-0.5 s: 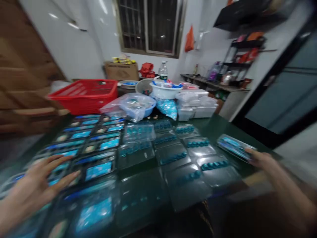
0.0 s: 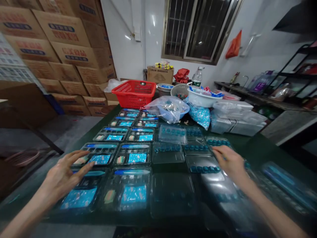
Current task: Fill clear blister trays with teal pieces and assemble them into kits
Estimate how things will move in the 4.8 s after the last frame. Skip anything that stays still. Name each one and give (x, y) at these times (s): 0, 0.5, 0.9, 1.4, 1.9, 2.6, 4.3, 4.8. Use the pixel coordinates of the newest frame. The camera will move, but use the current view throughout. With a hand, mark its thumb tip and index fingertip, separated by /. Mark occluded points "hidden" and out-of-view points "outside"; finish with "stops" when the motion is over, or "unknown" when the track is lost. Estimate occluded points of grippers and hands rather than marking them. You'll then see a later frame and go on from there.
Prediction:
clear blister lid with teal pieces: (172, 134) (172, 134) (158, 146) (32, 231) outside (72, 199) (299, 172) (291, 188)
blister tray with pen and blue packet: (82, 190) (82, 190) (82, 190) (82, 190) (82, 190) (80, 202) (293, 176) (287, 191)
left hand: (92, 160)/(91, 154) (76, 174)/(76, 165) (142, 185)/(135, 159) outside/(22, 199) unknown
right hand: (216, 152)/(214, 150) (181, 140)/(180, 143) (166, 162)/(165, 162) outside outside (103, 228)/(89, 216) outside unknown

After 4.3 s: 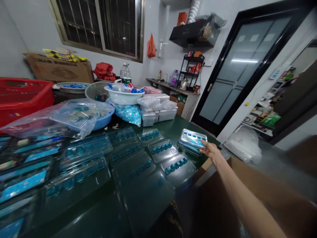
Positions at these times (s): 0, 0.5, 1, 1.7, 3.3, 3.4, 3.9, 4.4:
clear blister lid with teal pieces: (193, 138) (187, 155) (166, 208) (182, 152) (175, 154) hidden hidden hidden
blister tray with pen and blue packet: (193, 141) (188, 157) (170, 209) (181, 153) (176, 156) hidden hidden hidden
clear blister lid with teal pieces: (77, 182) (77, 182) (77, 182) (77, 182) (77, 182) (77, 182) (76, 192) outside

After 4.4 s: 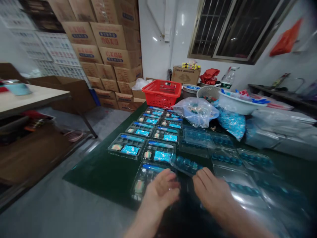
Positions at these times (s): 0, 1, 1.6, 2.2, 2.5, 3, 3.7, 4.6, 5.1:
clear blister lid with teal pieces: (188, 169) (35, 205) (30, 209) (52, 197) (69, 172) (96, 152) (97, 170) (121, 154) (115, 145)
blister tray with pen and blue packet: (127, 146) (124, 149) (118, 161) (122, 161) stops
small beige eraser: hidden (113, 151) (106, 168) (124, 159) (135, 182) (142, 191) hidden hidden hidden
left hand: (176, 190)/(169, 170) outside/(44, 181) outside/(39, 184) (3, 202)/(63, 166) (38, 166)/(79, 151) (63, 141)/(96, 131) (52, 171)/(95, 152) (104, 160)/(99, 166) (98, 154)/(98, 155)
right hand: (198, 182)/(196, 188) (127, 158)/(126, 161) (105, 166)/(116, 169) (120, 160)/(125, 163) (133, 181)/(140, 186) (145, 191)/(146, 196) (117, 181)/(111, 187) (135, 151)/(135, 152) (131, 146)/(132, 149)

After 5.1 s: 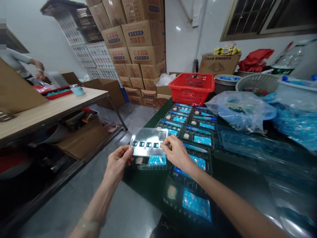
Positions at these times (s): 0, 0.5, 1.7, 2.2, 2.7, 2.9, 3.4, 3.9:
clear blister lid with teal pieces: (148, 142) (132, 155) (156, 147) hidden hidden hidden hidden hidden
blister tray with pen and blue packet: (152, 160) (152, 160) (155, 151) hidden hidden hidden hidden hidden
left hand: (134, 150)/(134, 149) (106, 146)/(132, 139) (166, 163)/(174, 146) unknown
right hand: (164, 145)/(165, 147) (143, 180)/(145, 181) (196, 223)/(197, 223) unknown

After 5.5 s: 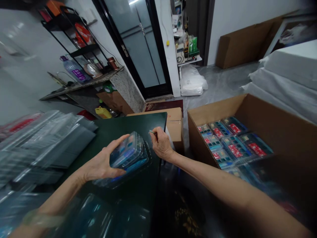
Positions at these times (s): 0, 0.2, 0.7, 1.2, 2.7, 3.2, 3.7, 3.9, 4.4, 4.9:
clear blister lid with teal pieces: (126, 152) (121, 150) (131, 155) (133, 155) hidden hidden hidden hidden hidden hidden
blister tray with pen and blue packet: (127, 156) (122, 154) (132, 159) (134, 159) hidden hidden hidden hidden hidden hidden
left hand: (126, 167)/(128, 135) (125, 166)/(125, 133) (133, 171)/(136, 140) (133, 176)/(126, 137) unknown

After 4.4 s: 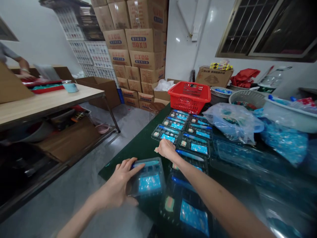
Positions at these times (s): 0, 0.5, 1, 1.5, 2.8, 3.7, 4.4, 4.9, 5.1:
clear blister lid with teal pieces: (145, 176) (136, 165) (120, 162) (148, 175) (117, 165) (139, 169) (148, 170) (151, 170) (153, 167)
blister tray with pen and blue packet: (146, 180) (141, 183) (141, 183) (150, 180) (145, 176) (145, 176) (149, 174) (151, 174) (153, 172)
small beige eraser: (157, 150) (158, 150) (157, 156) (157, 156) (157, 156) (163, 143) (158, 149) (181, 154) (202, 161)
small beige eraser: hidden hidden (132, 180) (204, 180) (133, 183) (130, 183) hidden hidden hidden
left hand: (136, 199)/(146, 164) (128, 188)/(136, 158) (113, 188)/(119, 158) (141, 195)/(148, 166) (112, 194)/(115, 158) (134, 195)/(137, 160) (141, 191)/(146, 162) (143, 196)/(149, 162) (149, 186)/(153, 155)
right hand: (157, 149)/(161, 149) (160, 148)/(161, 149) (137, 176)/(138, 181) (207, 176)/(209, 183) (139, 178)/(139, 184) (163, 144)/(161, 144) (158, 147)/(159, 148) (183, 152)/(180, 150) (207, 162)/(203, 158)

